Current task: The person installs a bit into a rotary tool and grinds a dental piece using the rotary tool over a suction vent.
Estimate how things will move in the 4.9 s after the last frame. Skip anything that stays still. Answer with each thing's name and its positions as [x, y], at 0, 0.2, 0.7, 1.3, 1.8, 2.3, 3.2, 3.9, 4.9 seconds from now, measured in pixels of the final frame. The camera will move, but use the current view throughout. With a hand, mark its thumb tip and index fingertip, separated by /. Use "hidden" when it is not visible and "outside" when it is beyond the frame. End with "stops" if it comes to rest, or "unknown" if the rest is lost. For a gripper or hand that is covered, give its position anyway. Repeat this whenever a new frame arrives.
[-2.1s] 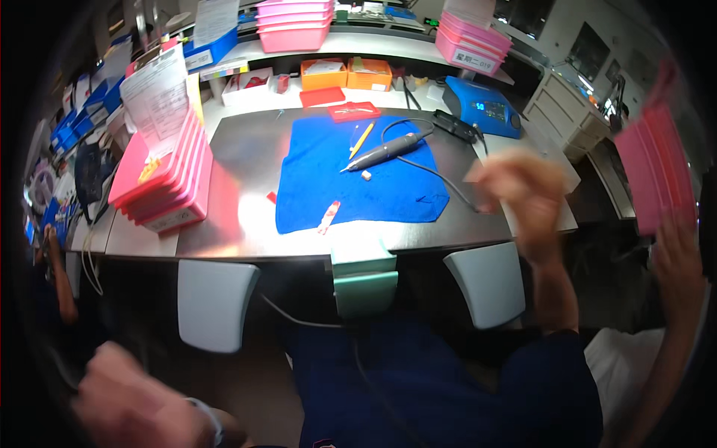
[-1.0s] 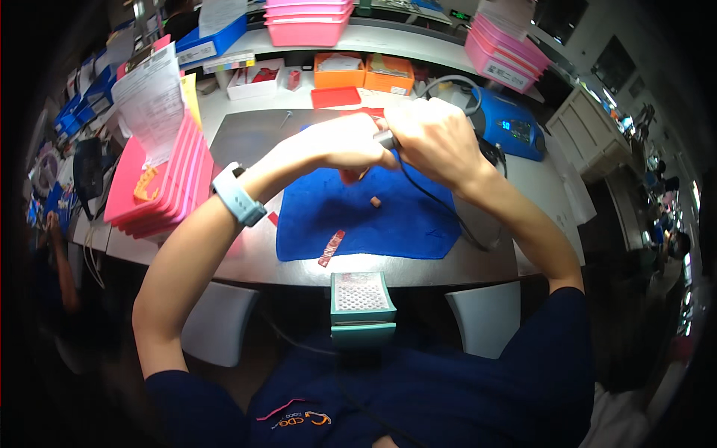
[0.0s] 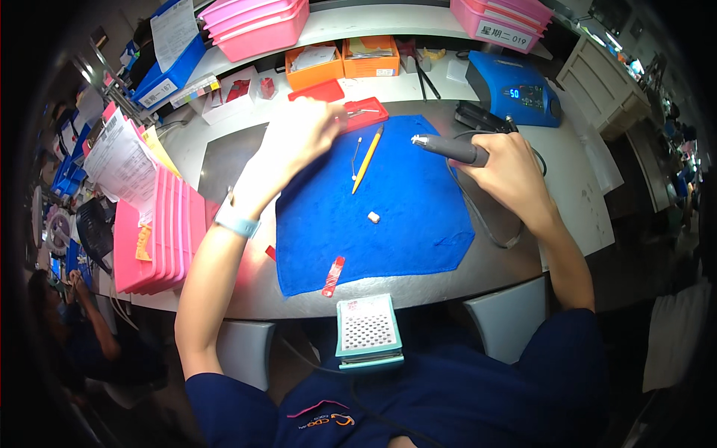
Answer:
dark gray rotary handpiece: [459, 150] [431, 165] [422, 178] [391, 226] [386, 226] [387, 224] [388, 227] [369, 240] [439, 212]
grinding bit with pale blue tip: [353, 172] [350, 181] [344, 203] [335, 234] [333, 231] [328, 232] [332, 234] hidden [379, 196]
left hand: [337, 126]/[337, 122] [344, 167]/[345, 160] [344, 181]/[340, 173] [325, 239]/[326, 227] [316, 238]/[322, 228] [307, 244]/[315, 231] [308, 246]/[317, 232] [351, 228]/[333, 215] [287, 302]/[287, 285]
right hand: [461, 162]/[472, 157] [435, 179]/[454, 171] [427, 187]/[442, 178] [397, 231]/[422, 215] [386, 241]/[419, 220] [388, 238]/[419, 219] [391, 240]/[419, 221] [368, 264]/[391, 258] unknown

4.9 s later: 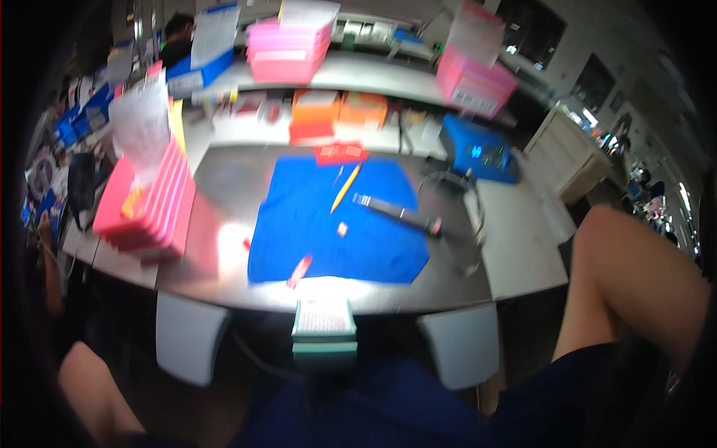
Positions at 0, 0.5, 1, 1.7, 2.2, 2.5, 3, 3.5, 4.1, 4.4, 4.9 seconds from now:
dark gray rotary handpiece: [401, 215] [401, 215] [401, 215] [387, 204] [393, 195] [435, 225] [401, 250] [385, 232] [384, 262] [378, 255] [375, 262]
grinding bit with pale blue tip: [356, 198] [356, 198] [356, 198] [352, 196] [363, 181] [358, 184] [349, 189] [337, 195] [325, 228] [319, 245] [315, 254]
small ivory dental crown: [342, 230] [342, 230] [342, 230] [342, 230] [342, 230] [333, 233] [319, 240] [312, 248] [308, 258] [295, 250] [301, 255]
red articulating paper strip with white marks: [299, 271] [299, 271] [299, 271] [281, 248] [281, 237] [281, 230] stops
left hand: [261, 272]/[265, 259] [160, 327]/[165, 312] [163, 296]/[174, 284] [275, 254]/[273, 250] [298, 215]/[299, 196] [351, 237]/[339, 220] [318, 247]/[316, 237] [313, 255]/[306, 244] [309, 263]/[299, 256] [302, 255]/[290, 246] [306, 263]/[293, 250]
right hand: [656, 389]/[633, 265] [533, 422]/[465, 306] unknown

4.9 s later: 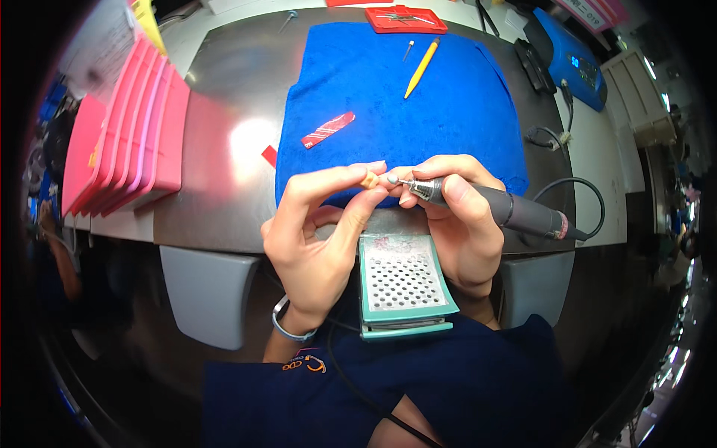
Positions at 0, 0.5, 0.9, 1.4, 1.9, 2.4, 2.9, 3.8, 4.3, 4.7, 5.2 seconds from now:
dark gray rotary handpiece: [491, 205] [482, 203] stops
grinding bit with pale blue tip: [397, 180] [395, 174] [389, 180] [389, 188] [388, 188] [384, 187] [386, 196] [389, 191] [393, 186] [392, 187] [390, 196]
small ivory dental crown: [370, 179] [373, 177] [374, 184] [376, 190] [374, 190] [370, 192] [374, 196] [377, 195] [375, 187] [375, 191] [375, 199]
left hand: [376, 191]/[356, 169] [379, 192]/[357, 173] [376, 193]/[356, 181] [377, 202]/[363, 188] [378, 200]/[359, 185] [368, 201]/[354, 196] [369, 203]/[355, 197] [368, 204]/[361, 199] [377, 202]/[352, 183] [382, 201]/[354, 181] [379, 202]/[356, 188]
right hand: [452, 183]/[420, 171] [439, 189]/[427, 165] [440, 188]/[422, 173] [444, 192]/[424, 181] [439, 191]/[422, 179] [437, 193]/[419, 182] [438, 196]/[421, 182] [444, 195]/[425, 185] [451, 193]/[429, 180] [443, 192]/[425, 181] [442, 198]/[424, 184]

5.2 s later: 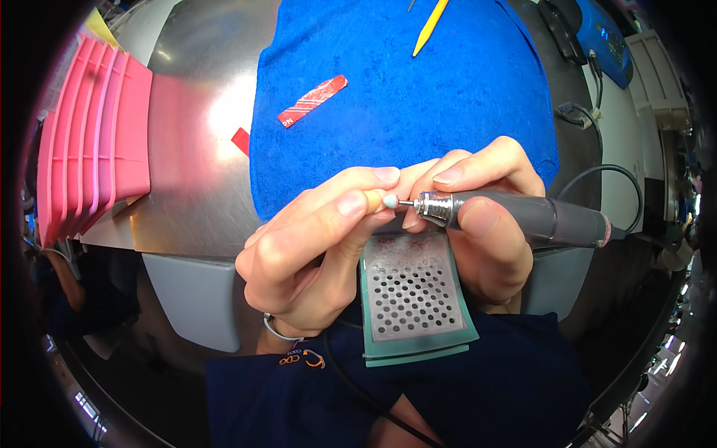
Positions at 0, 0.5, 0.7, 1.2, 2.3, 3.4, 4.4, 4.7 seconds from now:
left hand: [381, 199]/[346, 190] [384, 201]/[342, 193] [385, 202]/[343, 192] [382, 203]/[342, 191] [378, 210]/[348, 196] [380, 212]/[342, 199] stops

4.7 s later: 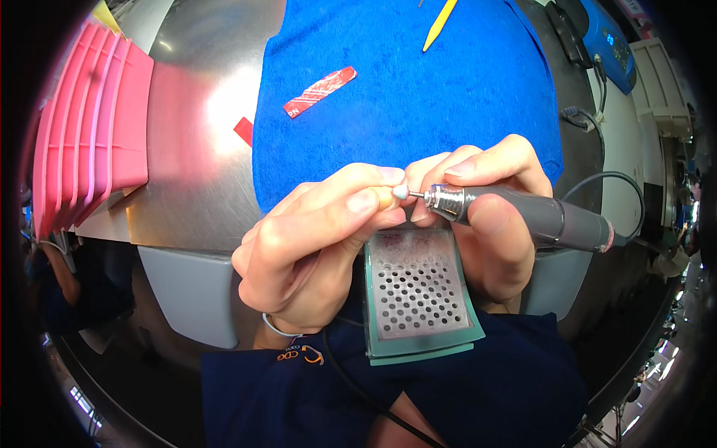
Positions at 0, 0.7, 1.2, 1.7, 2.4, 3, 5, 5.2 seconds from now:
left hand: [391, 211]/[356, 192] [386, 197]/[358, 185] [385, 198]/[359, 188] [388, 202]/[359, 191] [388, 200]/[347, 186] [379, 207]/[358, 193] [385, 205]/[362, 188] [387, 206]/[367, 191]

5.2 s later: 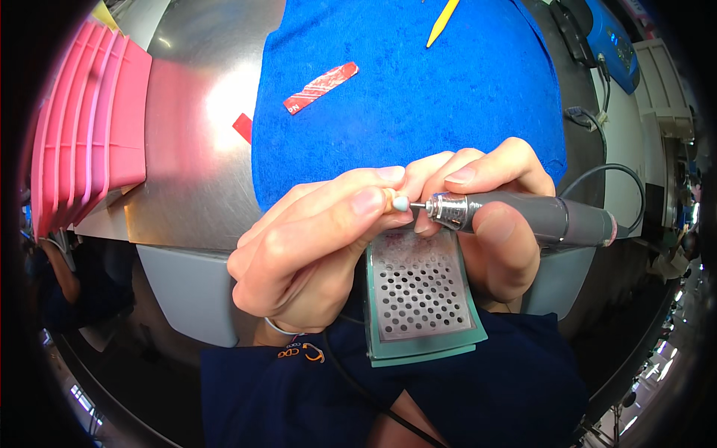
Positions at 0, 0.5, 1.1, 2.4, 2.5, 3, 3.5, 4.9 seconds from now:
right hand: [498, 216]/[460, 181] [500, 205]/[458, 175] [499, 209]/[457, 177] [494, 203]/[453, 174] [493, 206]/[455, 176] [494, 206]/[455, 177] [500, 205]/[457, 180] [463, 217]/[459, 188]

